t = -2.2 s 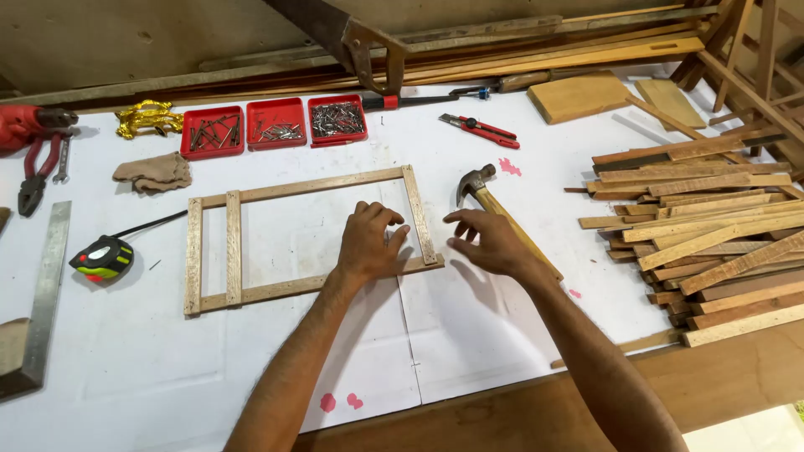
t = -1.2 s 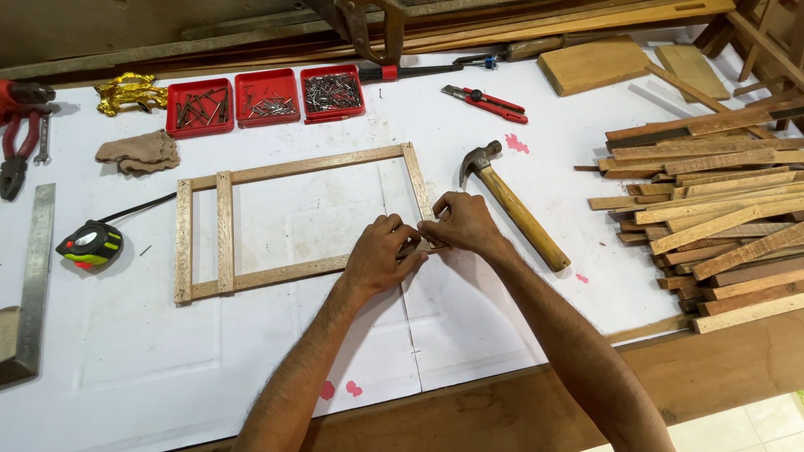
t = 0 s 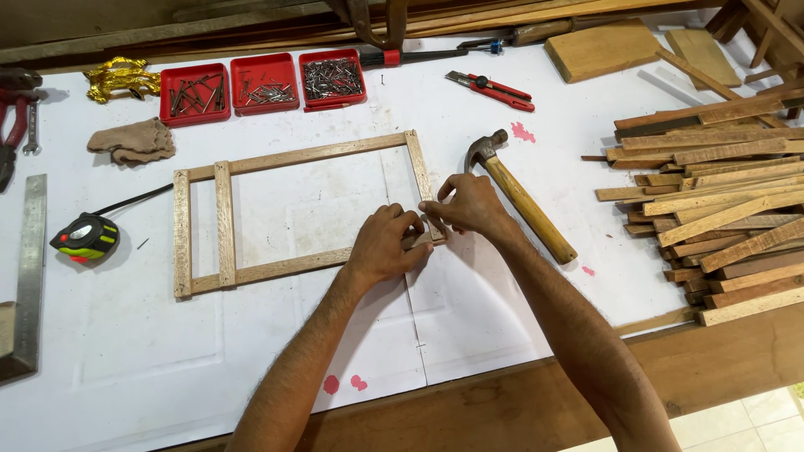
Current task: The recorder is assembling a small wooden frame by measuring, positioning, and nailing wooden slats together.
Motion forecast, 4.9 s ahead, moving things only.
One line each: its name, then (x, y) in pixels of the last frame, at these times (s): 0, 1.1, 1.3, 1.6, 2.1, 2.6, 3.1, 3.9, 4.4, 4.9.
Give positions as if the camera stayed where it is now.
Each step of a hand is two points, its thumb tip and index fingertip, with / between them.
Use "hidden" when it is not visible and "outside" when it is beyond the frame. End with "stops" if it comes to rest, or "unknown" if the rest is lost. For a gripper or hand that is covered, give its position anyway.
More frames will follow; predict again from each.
small nail: (143, 244) (143, 244) (143, 244) (143, 244) (143, 244) (143, 244) (143, 244) (143, 239) (149, 236) (233, 206)
left hand: (430, 247)/(415, 232) (411, 248)/(403, 233) (407, 242)/(400, 229) (406, 220)/(396, 216) (466, 190)/(457, 181) (430, 187)/(421, 176) (221, 224)/(202, 218) (135, 246)/(128, 248) (128, 243)/(125, 243) (207, 206)/(202, 212)
right hand: (426, 209)/(447, 202) (433, 193)/(443, 206) (435, 192)/(439, 208) (434, 193)/(440, 208) (498, 212)/(519, 179) (451, 191)/(467, 157) (244, 228)/(252, 189) (155, 243)/(164, 228) (159, 228)/(165, 219) (235, 215)/(241, 210)

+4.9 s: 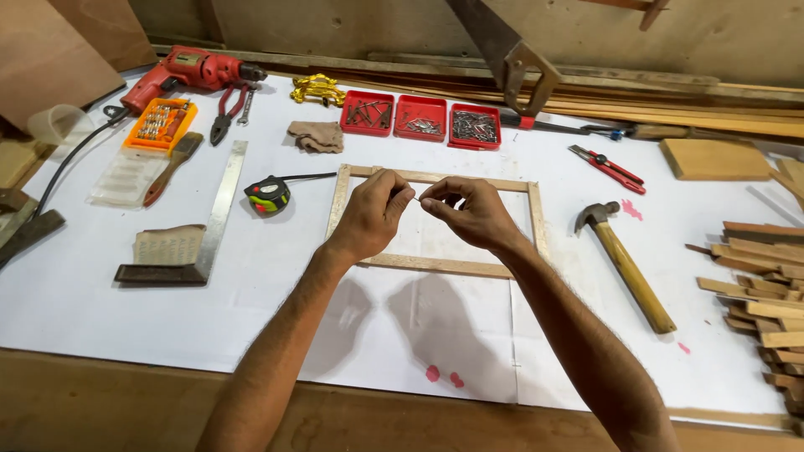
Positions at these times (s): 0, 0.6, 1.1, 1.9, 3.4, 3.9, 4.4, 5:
wooden slat frame: (436, 221) (436, 221) (436, 221) (431, 214) (422, 200) stops
small nail: (417, 198) (546, 226) hidden hidden hidden hidden hidden hidden
left hand: (413, 191)/(402, 195) (551, 221)/(543, 216) (552, 243)/(548, 233) (379, 206)/(361, 196) (520, 256)/(511, 242) stops
right hand: (424, 204)/(424, 203) (549, 229)/(553, 231) (562, 271)/(569, 251) (524, 273)/(522, 257) (523, 230)/(531, 222) (525, 230)/(531, 222) (526, 230)/(532, 222) (535, 221)/(539, 222)

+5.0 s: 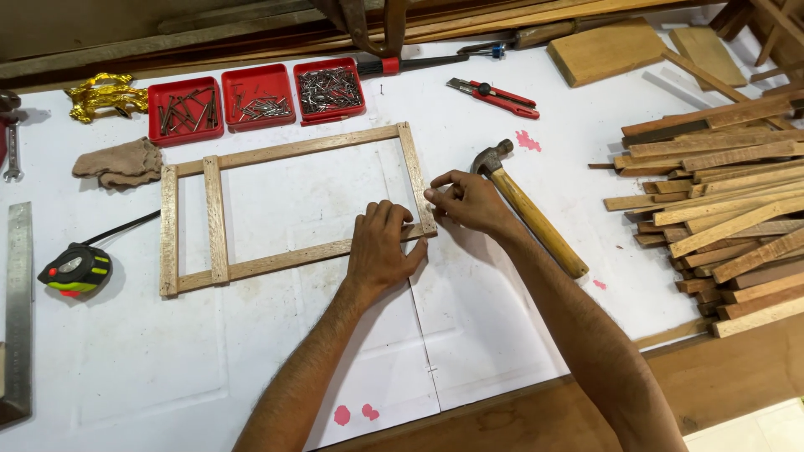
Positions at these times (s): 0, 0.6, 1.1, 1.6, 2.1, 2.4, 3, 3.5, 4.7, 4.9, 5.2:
claw hammer with wooden handle: (528, 208) (528, 209) (559, 206) (494, 202) (466, 201) (464, 200) (473, 203) (498, 216) (499, 227) stops
small nail: hidden (497, 230) (453, 218) (397, 201) (410, 212) (412, 216) (423, 219) stops
left hand: (422, 244)/(409, 226) (466, 232)/(464, 222) (485, 237)/(494, 226) (400, 206)/(393, 196) (406, 210)/(408, 209) (409, 212)/(411, 209) (420, 216)/(419, 214) (422, 221)/(421, 220) (427, 224)/(420, 218) stops
right hand: (427, 195)/(436, 191) (515, 216)/(530, 201) (545, 203)/(546, 208) (479, 200)/(479, 201) (433, 223)/(457, 194) (430, 228)/(454, 196) (444, 208)/(466, 202) (477, 219)/(480, 208) (481, 238)/(468, 202) (486, 233)/(474, 203) (486, 234)/(473, 203)

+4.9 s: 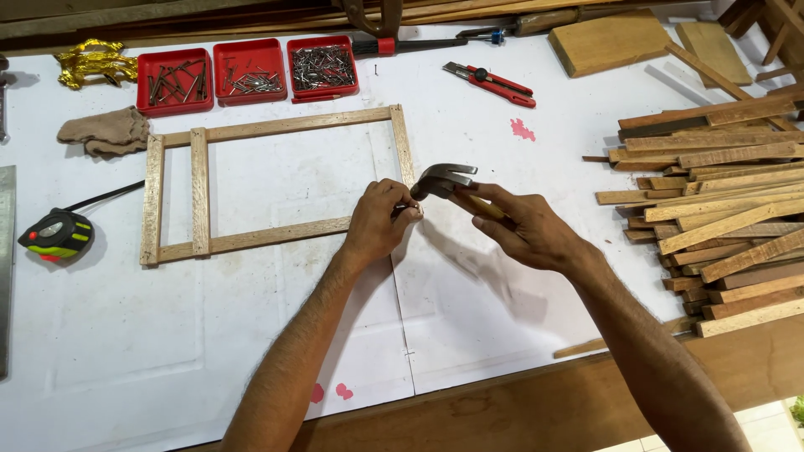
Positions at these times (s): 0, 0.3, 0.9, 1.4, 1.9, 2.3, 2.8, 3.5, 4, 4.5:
claw hammer with wooden handle: (490, 213) (491, 215) (491, 216) (491, 216) (493, 210) (487, 212) (487, 216) (494, 202) (504, 209) (529, 222)
wooden slat frame: (279, 183) (279, 184) (277, 184) (277, 185) (279, 187) (280, 189) (280, 189) (282, 192) (278, 194) (275, 202)
left hand: (418, 212)/(411, 210) (418, 216)/(413, 208) (419, 216)/(413, 212) (420, 216)/(413, 214) (419, 219)/(408, 196) (421, 217)/(404, 192) (420, 217)/(406, 192) (421, 224)/(407, 198) (419, 225)/(408, 203) (272, 219)/(253, 204)
right hand: (476, 223)/(467, 192) (477, 224)/(466, 192) (480, 225)/(468, 190) (477, 226)/(465, 192) (479, 220)/(470, 190) (471, 222)/(457, 192) (472, 224)/(457, 194) (485, 212)/(494, 192) (484, 210)/(498, 183) (336, 210)/(343, 188)

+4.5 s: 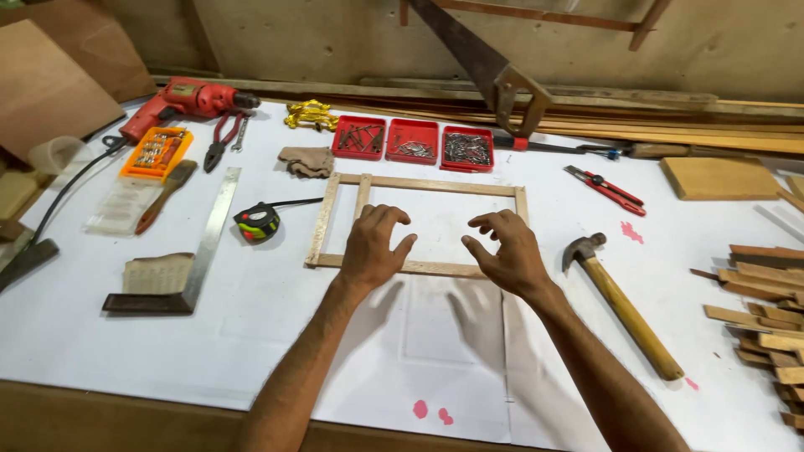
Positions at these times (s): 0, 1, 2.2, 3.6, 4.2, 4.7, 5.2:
left hand: (413, 237)/(405, 222) (346, 268)/(342, 249) (346, 267)/(337, 252) (397, 188)/(390, 176) (439, 140)/(440, 129) (442, 135)/(447, 127) (445, 129)/(450, 122)
right hand: (464, 241)/(472, 227) (353, 272)/(359, 234) (356, 271)/(361, 238) (457, 196)/(467, 180) (471, 151)/(470, 146) (465, 149)/(474, 149) (482, 124)/(480, 129)

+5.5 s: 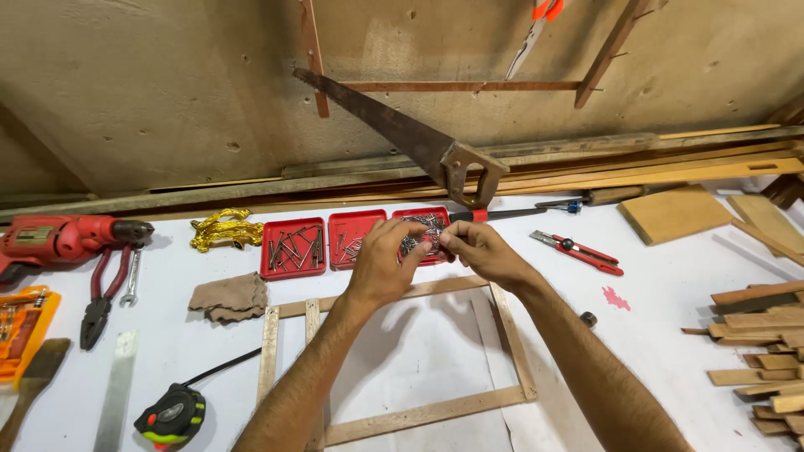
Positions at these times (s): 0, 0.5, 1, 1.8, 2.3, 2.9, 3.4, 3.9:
claw hammer with wooden handle: (589, 320) (589, 320) (589, 320) (594, 362) (549, 332) (399, 359) (397, 376) (393, 381)
small nail: (438, 235) (487, 307) (586, 377) (577, 341) (450, 360) outside outside outside
left hand: (425, 245)/(421, 231) (486, 309)/(480, 305) (588, 369)/(575, 359) (579, 342)/(576, 337) (449, 364)/(447, 356) outside/(251, 451) outside/(293, 450) outside/(290, 447)
right hand: (445, 238)/(443, 249) (538, 288)/(518, 315) (643, 381)/(632, 387) (610, 386)/(617, 371) (543, 369)/(552, 384) (342, 431)/(362, 411) (355, 446)/(357, 420) (350, 446)/(358, 423)

